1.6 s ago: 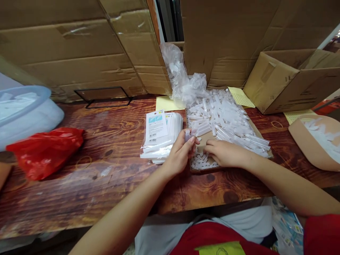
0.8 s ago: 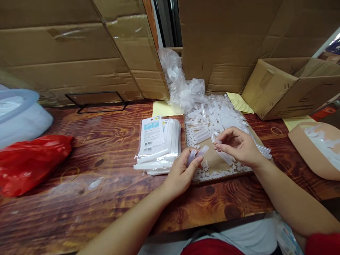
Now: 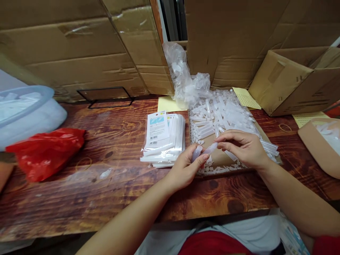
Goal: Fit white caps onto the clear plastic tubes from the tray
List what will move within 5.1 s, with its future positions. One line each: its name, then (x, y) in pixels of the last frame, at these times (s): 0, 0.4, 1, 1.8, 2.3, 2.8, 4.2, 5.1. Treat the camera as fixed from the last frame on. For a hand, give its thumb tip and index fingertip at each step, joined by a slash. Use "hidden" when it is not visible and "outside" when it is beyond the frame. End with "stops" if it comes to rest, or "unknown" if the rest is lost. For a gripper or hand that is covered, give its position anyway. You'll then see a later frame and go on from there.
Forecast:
clear plastic tube: (210, 149) (209, 153) (208, 155) (207, 158) (211, 155) (214, 156) (211, 159) (212, 153)
clear plastic tube: (197, 153) (200, 156) (207, 156) (205, 162) (208, 159) (206, 161) (205, 162) (202, 154)
left hand: (209, 154)/(204, 160) (209, 158)/(203, 160) (220, 163)/(217, 154) (213, 164)/(209, 164) (214, 162)/(211, 159) (215, 164)/(211, 158) (214, 165)/(207, 166) (205, 159)/(209, 156)
right hand: (218, 144)/(216, 143) (215, 149)/(215, 150) (218, 156)/(221, 151) (212, 158)/(213, 158) (208, 148)/(208, 150) (209, 122)/(206, 119) (219, 155)/(220, 157) (214, 147)/(221, 158)

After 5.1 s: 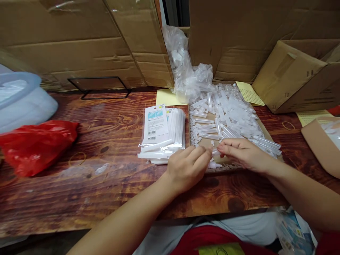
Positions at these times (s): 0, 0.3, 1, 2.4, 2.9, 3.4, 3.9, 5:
clear plastic tube: (215, 151) (245, 87) hidden hidden hidden hidden hidden hidden
clear plastic tube: (203, 152) (201, 149) (204, 152) (213, 157) (208, 159) (214, 156) (241, 84) hidden
left hand: (206, 157)/(211, 153) (206, 154)/(202, 137) (204, 155)/(202, 156) (213, 162)/(212, 160) (210, 161)/(208, 158) (213, 158)/(213, 156) (215, 143)/(216, 132) (206, 134)/(193, 134)
right hand: (217, 145)/(224, 156) (247, 88)/(248, 89) (212, 109)/(214, 108) (219, 153)/(220, 157) (216, 156)/(214, 155) (218, 148)/(225, 158) (237, 89)/(239, 87) (216, 141)/(213, 144)

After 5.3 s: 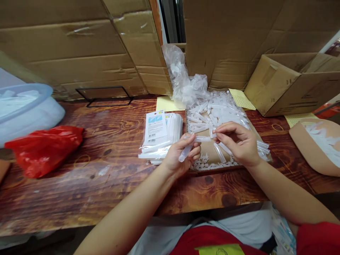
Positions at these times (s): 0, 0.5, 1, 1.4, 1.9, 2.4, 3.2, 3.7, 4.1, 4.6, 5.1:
clear plastic tube: (202, 139) (206, 142) (206, 146) (190, 130) (181, 126) (182, 125) (182, 126) hidden hidden hidden (193, 134)
clear plastic tube: (185, 152) (189, 162) (191, 174) (185, 158) (189, 155) (193, 154) (193, 154) (196, 151) (198, 151) (196, 150) (201, 146)
left hand: (196, 134)/(191, 140) (201, 137)/(196, 148) (207, 146)/(206, 160) (186, 126)/(193, 146) (179, 126)/(186, 144) (182, 126)/(186, 144) (181, 127)/(186, 145) (187, 129)/(189, 145) (189, 130)/(189, 147) (185, 129)/(189, 146) (188, 140)/(194, 148)
right hand: (218, 135)/(217, 134) (217, 142)/(216, 141) (217, 142)/(218, 142) (208, 155)/(204, 156) (206, 158)/(208, 152) (205, 176)/(198, 180) (204, 165)/(200, 168) (209, 159)/(205, 160) (210, 157)/(203, 155) (202, 156)/(204, 155) (206, 117)/(207, 115)

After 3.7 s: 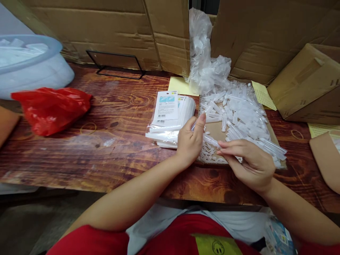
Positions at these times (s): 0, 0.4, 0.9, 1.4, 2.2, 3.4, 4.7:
clear plastic tube: hidden hidden hidden (210, 122) (210, 125) (224, 144) (264, 108)
clear plastic tube: (211, 141) (213, 142) (211, 140) (216, 137) (216, 144) (212, 162) (217, 136)
left hand: (206, 115)/(202, 133) (208, 116)/(202, 136) (204, 115)/(202, 135) (204, 127)/(206, 138) (211, 129)/(213, 140) (227, 138)/(213, 155) (217, 137)/(217, 134)
right hand: (223, 153)/(221, 153) (225, 151)/(220, 147) (219, 148)/(220, 147) (220, 108)/(221, 106) (234, 117)/(231, 112) (233, 143)/(231, 145) (262, 116)/(258, 111)

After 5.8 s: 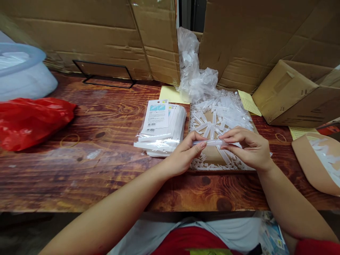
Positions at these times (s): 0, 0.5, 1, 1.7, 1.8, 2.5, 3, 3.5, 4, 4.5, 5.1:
clear plastic tube: (209, 142) (210, 145) (213, 146) (208, 143) (207, 143) (243, 106) hidden hidden hidden hidden hidden
clear plastic tube: hidden hidden hidden hidden hidden hidden hidden (195, 111) (204, 140) (209, 151) (206, 150)
clear plastic tube: hidden hidden hidden hidden hidden hidden hidden (189, 112) (192, 142) (197, 151) (198, 151)
left hand: (207, 143)/(204, 144) (210, 144)/(203, 147) (211, 143)/(201, 147) (200, 146)/(202, 143) (202, 144)/(202, 142) (210, 134)/(206, 128) (209, 130)/(204, 123) (201, 114)/(195, 116) (203, 145)/(201, 142) (204, 155)/(205, 152) (202, 153)/(202, 153)
right hand: (222, 147)/(224, 147) (220, 147)/(219, 147) (216, 148)/(216, 147) (222, 139)/(217, 144) (221, 144)/(217, 141) (241, 107)/(242, 103) (213, 134)/(212, 131) (207, 137)/(202, 136) (212, 134)/(211, 133) (218, 150)/(217, 149) (213, 146)/(215, 151)

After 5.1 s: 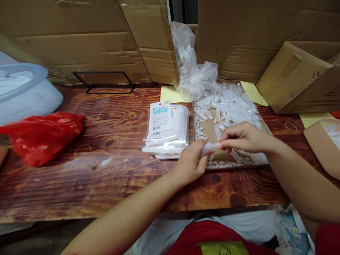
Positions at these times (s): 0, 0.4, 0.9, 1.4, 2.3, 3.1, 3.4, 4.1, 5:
clear plastic tube: (214, 147) (214, 146) (213, 146) (215, 155) (218, 152) (220, 146) (216, 148) (215, 150) (217, 153)
clear plastic tube: (206, 149) (204, 151) (206, 152) (212, 158) (208, 157) (207, 151) (208, 153) (208, 155) hidden
left hand: (209, 151)/(210, 150) (210, 152)/(205, 148) (213, 153)/(204, 153) (212, 161)/(211, 156) (216, 160)/(209, 155) (211, 153)/(207, 154) (211, 155)/(208, 153) (212, 157)/(208, 154) (209, 160)/(213, 162)
right hand: (221, 143)/(223, 147) (216, 120)/(212, 123) (221, 133)/(216, 131) (222, 154)/(221, 157) (208, 110)/(205, 108) (230, 148)/(225, 145) (225, 150)/(219, 147) (223, 149)/(224, 149) (214, 145)/(225, 159)

